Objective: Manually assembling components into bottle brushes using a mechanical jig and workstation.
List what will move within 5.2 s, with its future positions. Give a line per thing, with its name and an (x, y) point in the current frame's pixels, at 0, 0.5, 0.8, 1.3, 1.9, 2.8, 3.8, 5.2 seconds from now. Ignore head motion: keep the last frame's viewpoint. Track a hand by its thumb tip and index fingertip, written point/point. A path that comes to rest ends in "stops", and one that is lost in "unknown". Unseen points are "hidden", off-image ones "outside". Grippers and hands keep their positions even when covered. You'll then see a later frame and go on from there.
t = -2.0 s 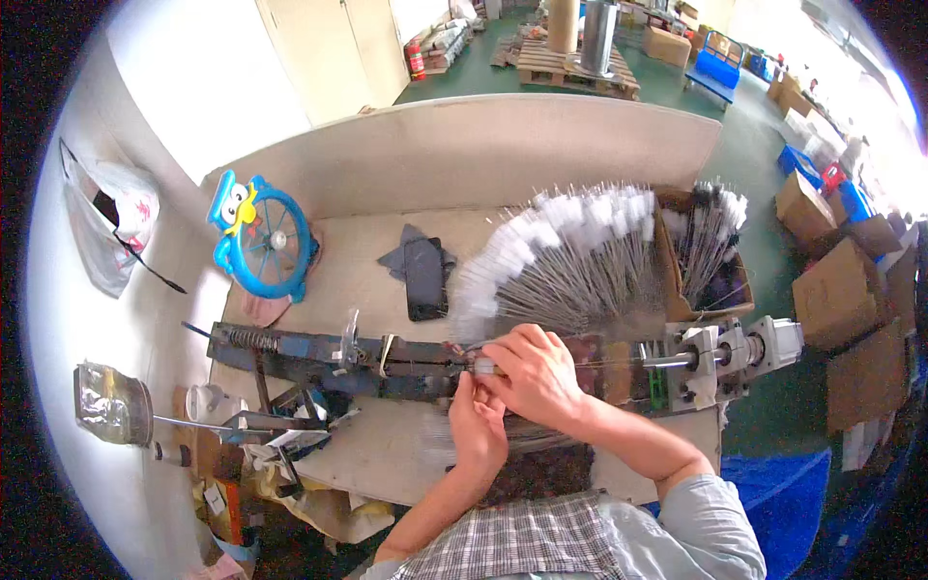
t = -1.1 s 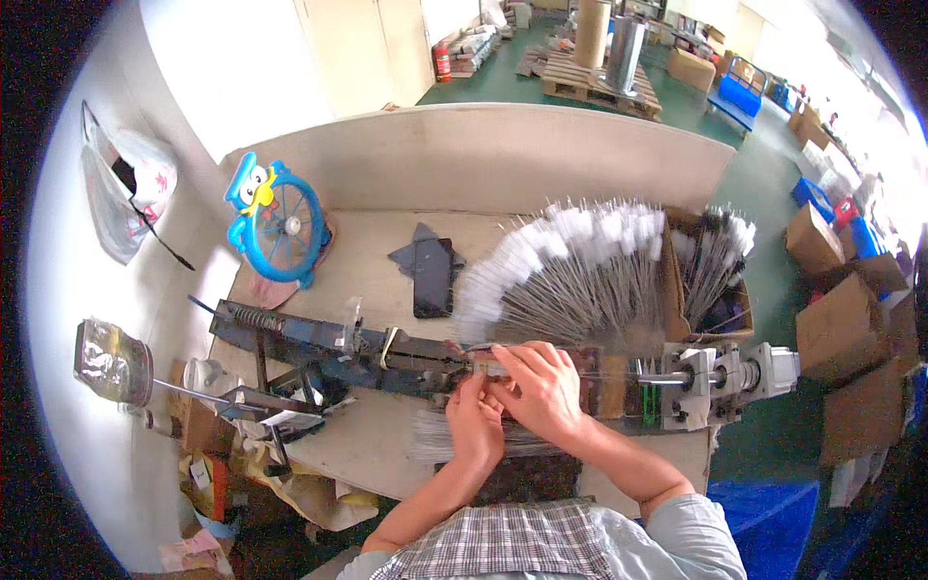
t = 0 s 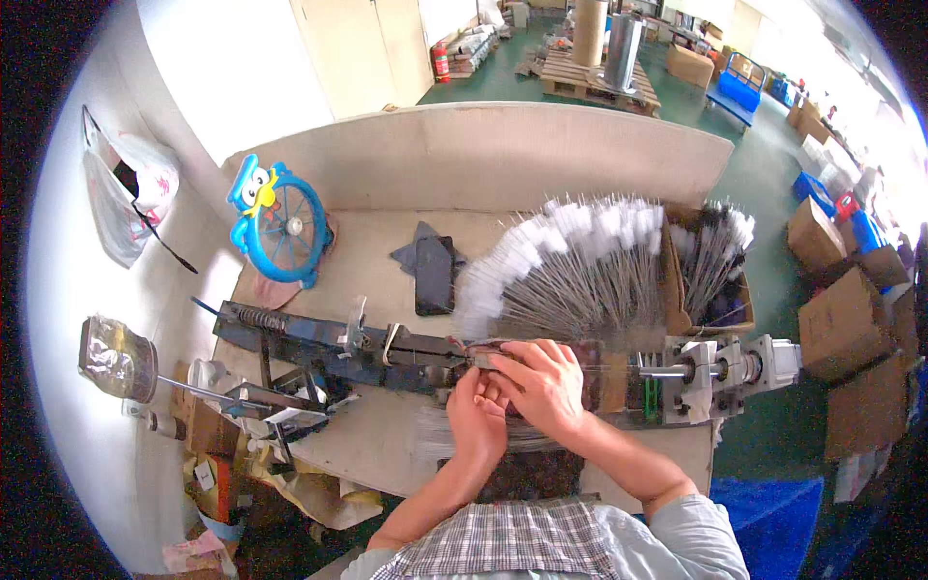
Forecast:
white-bristled wire brush: (487, 361) (490, 363) (488, 363) (489, 361) (512, 360) (512, 360) (513, 368) hidden
white-bristled wire brush: hidden hidden hidden hidden hidden hidden (586, 304) (466, 357)
left hand: (466, 372)/(479, 375) (476, 371)/(484, 365) (484, 371)/(484, 362) (486, 371)/(483, 358) (472, 409)/(475, 387) (366, 438)/(374, 432) (605, 373)/(599, 358) (476, 399)/(464, 418)
right hand: (498, 376)/(498, 357) (504, 377)/(504, 352) (507, 377)/(505, 361) (531, 374)/(532, 357) (550, 422)/(552, 408) (588, 434)/(583, 424) (642, 355)/(636, 337) (479, 366)/(479, 362)

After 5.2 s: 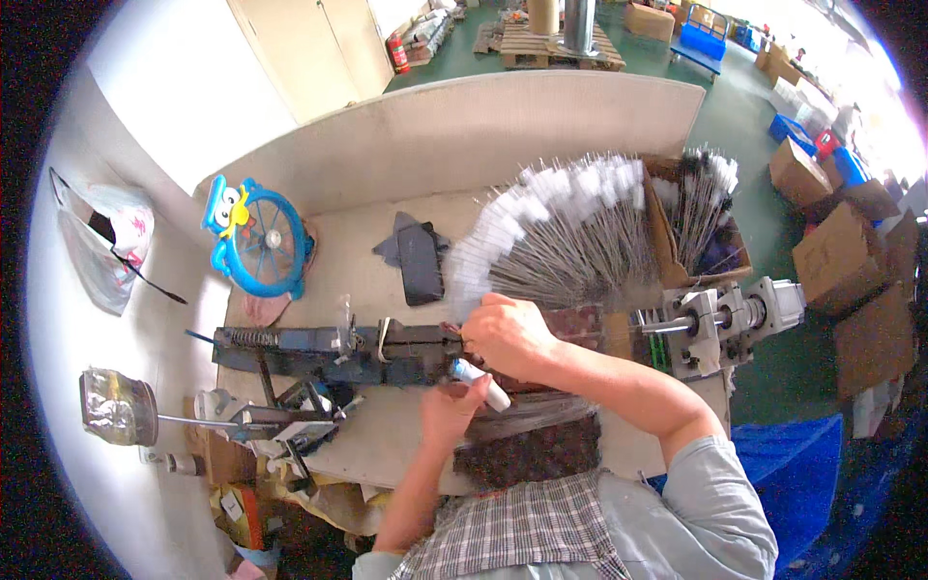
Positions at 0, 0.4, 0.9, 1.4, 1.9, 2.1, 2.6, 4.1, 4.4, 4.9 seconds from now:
small yellow comb tool: hidden hidden hidden (533, 372) (532, 365) (537, 372) (548, 373) (500, 347) hidden hidden
white-bristled wire brush: (464, 341) (503, 341) (503, 341) (503, 341) (503, 341) (503, 341) (503, 341) (485, 344) (481, 345) (476, 348)
left hand: (482, 382)/(473, 403) (479, 385)/(461, 402) (477, 374)/(475, 376) (489, 391)/(477, 385) (342, 420)/(357, 421) (347, 419)/(357, 420) (384, 423)/(388, 428) (453, 351)/(484, 340) (471, 355)/(482, 347) (481, 357)/(481, 350)
right hand: (478, 349)/(477, 344) (522, 402)/(517, 397) (503, 418)/(508, 408) (549, 385)/(553, 378) (538, 372)/(542, 358) (540, 381)/(547, 366) (559, 379)/(554, 368) (496, 358)/(496, 335) (499, 357)/(495, 335) (506, 363)/(495, 342)

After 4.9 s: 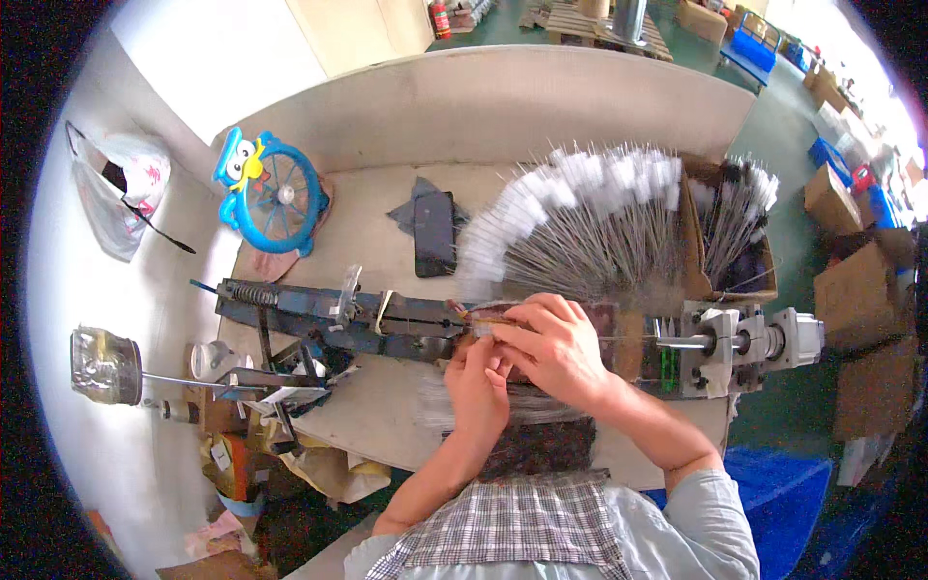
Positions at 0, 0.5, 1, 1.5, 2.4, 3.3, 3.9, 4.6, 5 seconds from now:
white-wrapped clamp lever: (480, 369) (480, 369) (480, 369) (480, 369) (480, 369) (480, 369) (495, 373) (400, 366) (400, 366)
white-bristled wire brush: (483, 331) (496, 327) (494, 329) (490, 327) (497, 329) (512, 331) (512, 331) (523, 355) hidden
left hand: (486, 341)/(487, 334) (495, 337)/(495, 328) (478, 337)/(486, 333) (493, 337)/(492, 324) (441, 340)/(491, 325) (261, 426)/(279, 424) (504, 360)/(504, 365) (601, 392)/(600, 383) (556, 308)/(555, 304)
right hand: (511, 352)/(503, 329) (525, 349)/(518, 323) (513, 348)/(507, 325) (515, 346)/(510, 324) (548, 354)/(545, 343) (574, 448)/(572, 444) (579, 449)/(571, 441) (689, 317)/(676, 302) (633, 340)/(633, 333)

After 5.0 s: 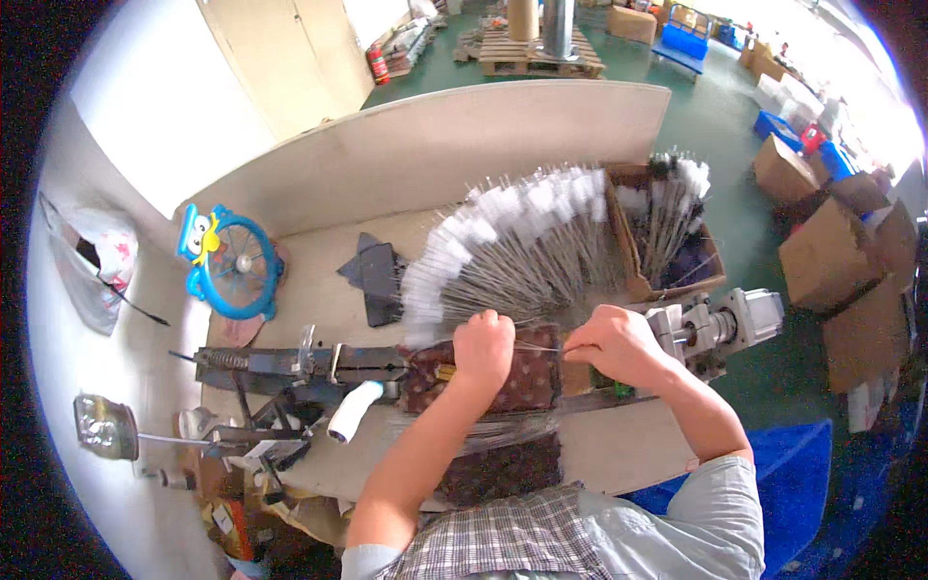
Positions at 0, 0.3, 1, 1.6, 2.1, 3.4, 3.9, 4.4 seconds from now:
small yellow comb tool: (447, 371) hidden hidden hidden (465, 401) (492, 367) (454, 363) hidden
white-wrapped clamp lever: (352, 410) (352, 410) (434, 402) (423, 407) (433, 403) hidden hidden hidden
white-bristled wire brush: (536, 348) (438, 376) (418, 362) (444, 366) (444, 366) (444, 366) (431, 364) (428, 367)
left hand: (501, 336)/(499, 333) (473, 410)/(464, 392) (441, 397)/(438, 410) (423, 409)/(410, 410) (316, 431)/(325, 431) (451, 367)/(455, 368) (434, 370)/(447, 376) (400, 374)/(426, 367)
right hand: (573, 354)/(573, 348) (464, 382)/(474, 377) (438, 370)/(439, 369) (469, 396)/(458, 389) (481, 401)/(468, 391) (507, 366)/(504, 351) (450, 361)/(455, 350) (438, 379)/(437, 353)

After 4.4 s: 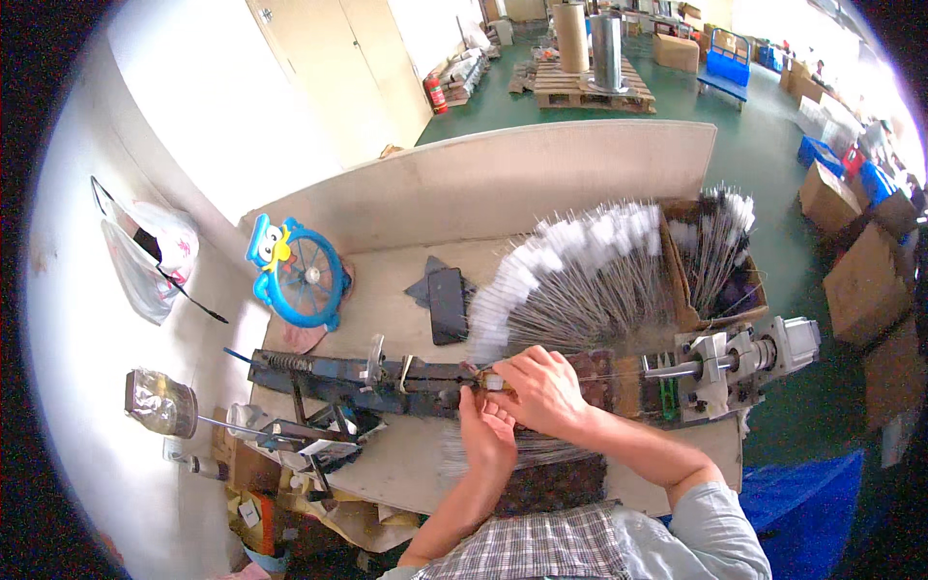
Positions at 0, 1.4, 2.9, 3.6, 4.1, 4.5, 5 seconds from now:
white-bristled wire brush: (493, 381) (487, 383) (490, 380) (485, 381) (493, 379) (503, 381) (512, 380)
left hand: (463, 388)/(487, 384) (494, 388)/(496, 385) (497, 389)/(500, 383) (491, 388)/(497, 384) (479, 387)/(496, 378) (470, 393)/(501, 380) (346, 464)/(359, 463)
right hand: (499, 395)/(501, 371) (510, 394)/(501, 378) (515, 392)/(511, 375) (514, 392)/(509, 376) (540, 387)/(537, 371) (550, 398)/(545, 387) (572, 443)/(569, 434)

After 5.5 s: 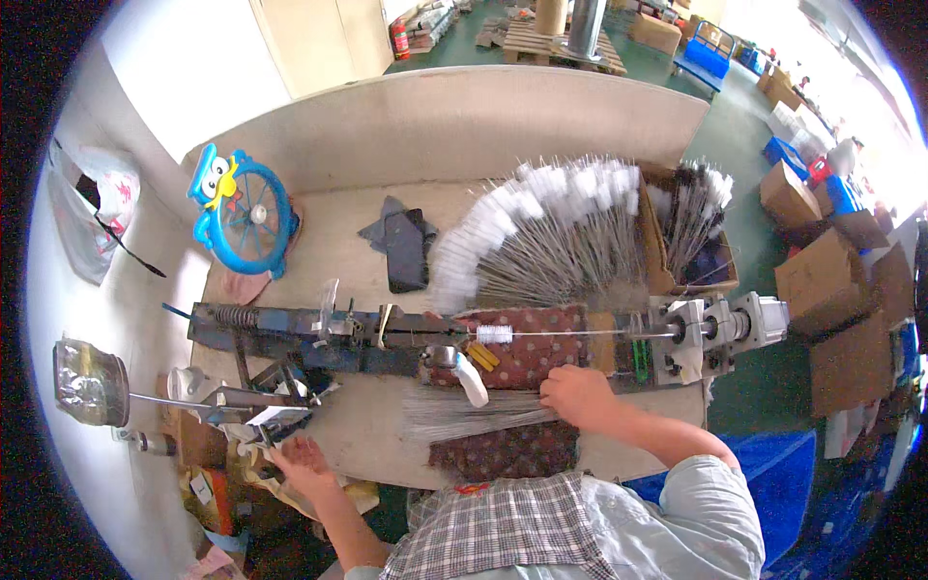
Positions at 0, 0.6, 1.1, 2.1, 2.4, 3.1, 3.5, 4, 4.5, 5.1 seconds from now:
white-wrapped clamp lever: (470, 378) (475, 380) (427, 382) (427, 382) (427, 382) (472, 380) (465, 378) (448, 381) (456, 378) (456, 378)
white-bristled wire brush: (494, 333) (494, 333) (494, 333) hidden hidden hidden hidden (454, 300) (467, 275) hidden
thin folded metal wire: hidden (545, 386) (554, 361) (571, 315) (529, 326) (561, 335) (542, 333) stops
left hand: (275, 443)/(289, 442) (478, 366)/(484, 370) (592, 373)/(590, 356) (562, 425)/(568, 415) (522, 413)/(523, 407) (467, 372)/(467, 392) (482, 374)/(480, 371) (447, 389)/(435, 380) (409, 411)/(403, 403) (366, 415)/(365, 410)
right hand: (547, 405)/(552, 397) (584, 388)/(579, 379) (571, 405)/(559, 392) (611, 325)/(611, 321) (581, 340)/(581, 331) (458, 339)/(465, 337) (484, 367)/(473, 358) (496, 309)/(495, 306) (510, 297)/(507, 295) (517, 299)/(517, 298)

